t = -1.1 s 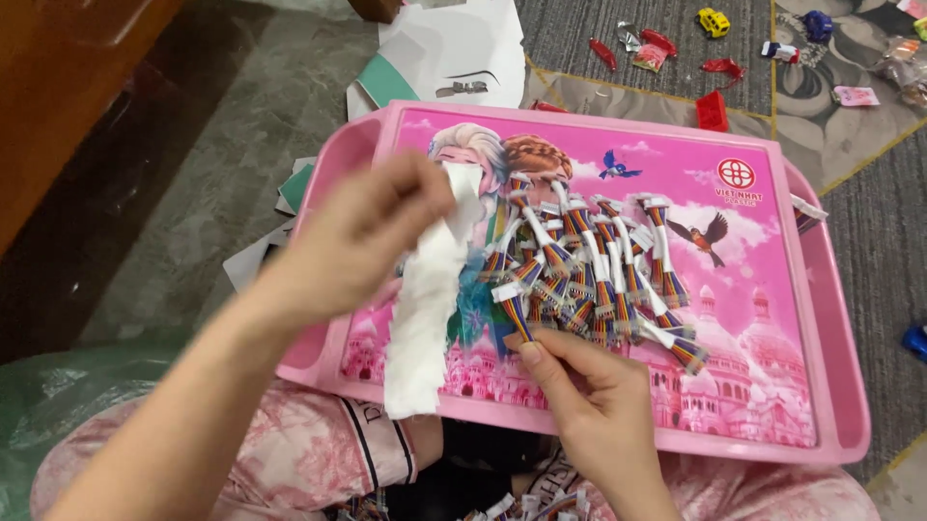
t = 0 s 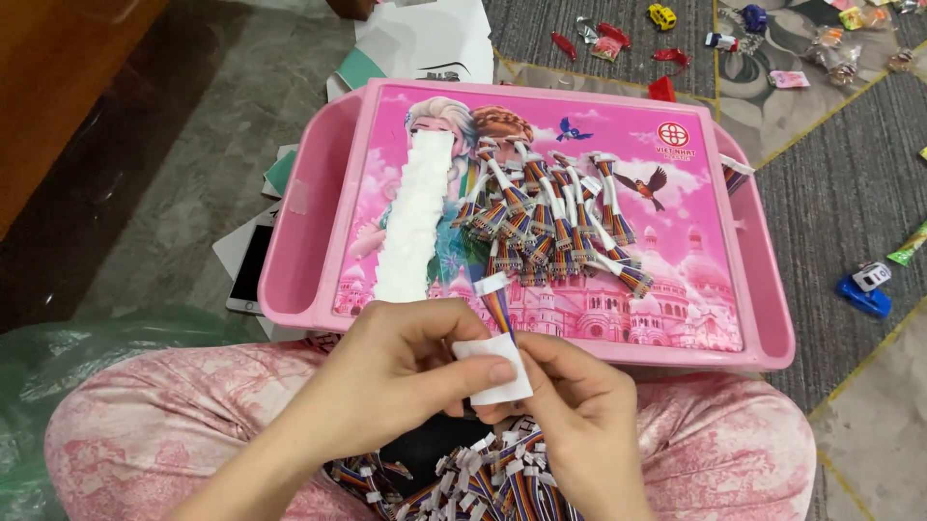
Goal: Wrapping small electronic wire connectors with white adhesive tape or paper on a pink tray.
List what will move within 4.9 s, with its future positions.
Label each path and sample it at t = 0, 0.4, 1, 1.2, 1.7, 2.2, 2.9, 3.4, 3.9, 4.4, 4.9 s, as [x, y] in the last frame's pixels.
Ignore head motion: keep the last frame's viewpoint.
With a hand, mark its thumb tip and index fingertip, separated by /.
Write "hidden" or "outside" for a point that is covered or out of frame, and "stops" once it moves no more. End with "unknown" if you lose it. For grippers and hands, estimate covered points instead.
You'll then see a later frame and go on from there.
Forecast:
multicolored wire connector with white plugs: [507, 336] [499, 337] [499, 330] [495, 324] [535, 323] [534, 328] [529, 333] [514, 365] [517, 377] [518, 378] [508, 375]
small piece of white tape: [494, 368] [490, 356] [488, 335] [486, 323] [531, 320] [528, 322] [521, 329] [509, 337] [508, 365] [504, 380] [504, 374]
left hand: [495, 375]/[496, 373] [496, 365]/[485, 365] [500, 355]/[485, 349] [510, 345]/[487, 340] [516, 223]/[499, 159] unknown
right hand: [517, 371]/[503, 341] [509, 377]/[496, 338] [517, 382]/[500, 337] [520, 368]/[517, 348] [554, 354]/[560, 342] [551, 358]/[560, 343] [549, 360]/[556, 346] [532, 391]/[537, 371] [532, 398]/[551, 381] [536, 391]/[526, 374] [525, 392]/[515, 374]

